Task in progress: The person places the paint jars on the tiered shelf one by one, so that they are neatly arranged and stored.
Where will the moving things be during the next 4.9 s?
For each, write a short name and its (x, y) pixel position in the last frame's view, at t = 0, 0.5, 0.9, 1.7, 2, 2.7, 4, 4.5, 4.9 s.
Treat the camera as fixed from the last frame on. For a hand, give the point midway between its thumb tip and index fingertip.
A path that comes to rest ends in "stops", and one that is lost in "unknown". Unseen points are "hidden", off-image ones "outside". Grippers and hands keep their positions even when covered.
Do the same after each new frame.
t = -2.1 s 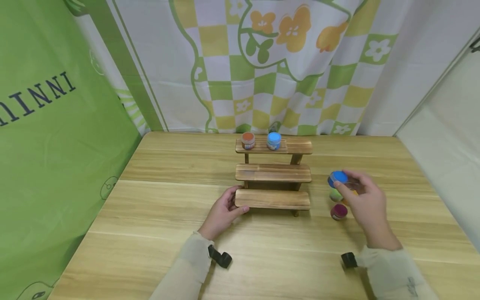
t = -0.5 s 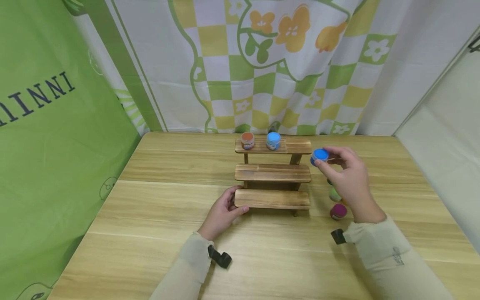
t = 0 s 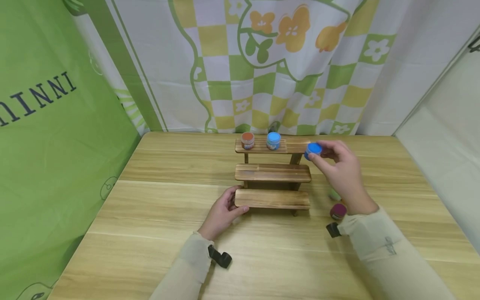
dark blue paint jar: (313, 151) (307, 147) (304, 143) stops
right hand: (314, 149) (308, 144) (306, 141) (305, 141) (309, 142) (322, 154) (336, 163) (344, 164) (351, 166)

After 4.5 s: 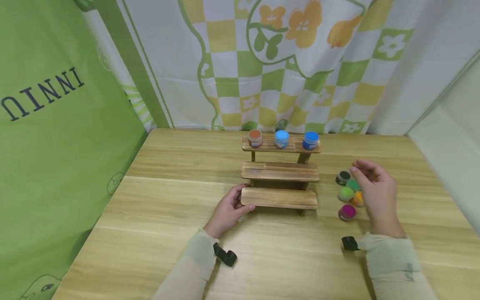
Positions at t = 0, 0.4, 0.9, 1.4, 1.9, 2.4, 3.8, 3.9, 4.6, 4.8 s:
light blue paint jar: (367, 182) (367, 182) (367, 182) (363, 181) (363, 181) (365, 180) (362, 169) (361, 169) (345, 168) (340, 171)
right hand: (354, 164) (361, 166) (369, 171) (366, 178) (363, 178) (365, 178) (362, 165) (360, 166) (346, 166) (341, 168)

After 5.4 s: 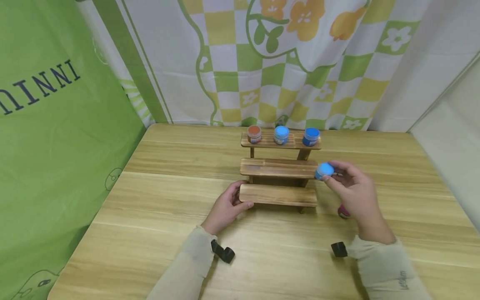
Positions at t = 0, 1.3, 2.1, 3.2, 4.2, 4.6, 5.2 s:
light blue paint jar: (324, 172) (298, 173) (281, 171) (260, 165) (255, 163) stops
right hand: (329, 170) (302, 170) (284, 169) (262, 164) (261, 163) (271, 166) (285, 170)

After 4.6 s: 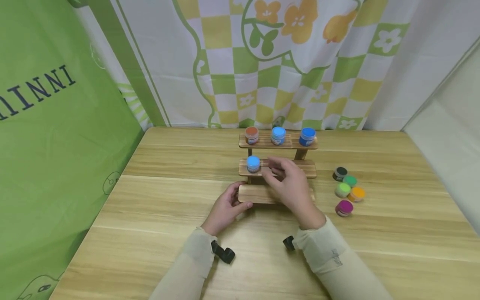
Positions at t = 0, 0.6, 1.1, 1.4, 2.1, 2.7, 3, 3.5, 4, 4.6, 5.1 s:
right hand: (269, 166) (282, 170) (296, 167) (313, 160) (332, 157) (341, 161) (340, 163) (342, 168) (343, 169) (342, 166) (341, 161)

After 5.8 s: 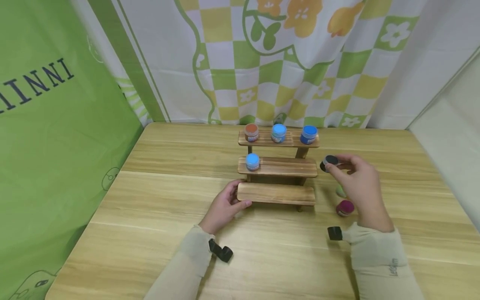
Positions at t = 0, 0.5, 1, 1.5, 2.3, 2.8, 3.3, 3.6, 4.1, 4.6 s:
black paint jar: (329, 163) (322, 163) (310, 165) (301, 165) (289, 164) (287, 163) (285, 162) (283, 163) stops
right hand: (333, 159) (326, 161) (313, 163) (306, 165) (297, 165) (294, 167) (293, 168) (291, 168) (289, 170) (293, 169)

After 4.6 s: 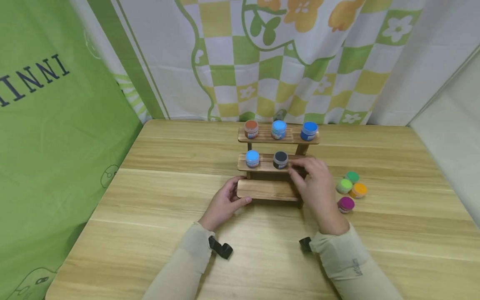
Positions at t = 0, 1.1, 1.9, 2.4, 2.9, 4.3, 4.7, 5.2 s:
orange paint jar: (359, 191) (359, 191) (359, 191) (359, 191) (359, 190) (361, 187) (363, 183) (352, 178)
right hand: (293, 166) (323, 163) (350, 170) (360, 176) (360, 182) (361, 184) (363, 180) (351, 175)

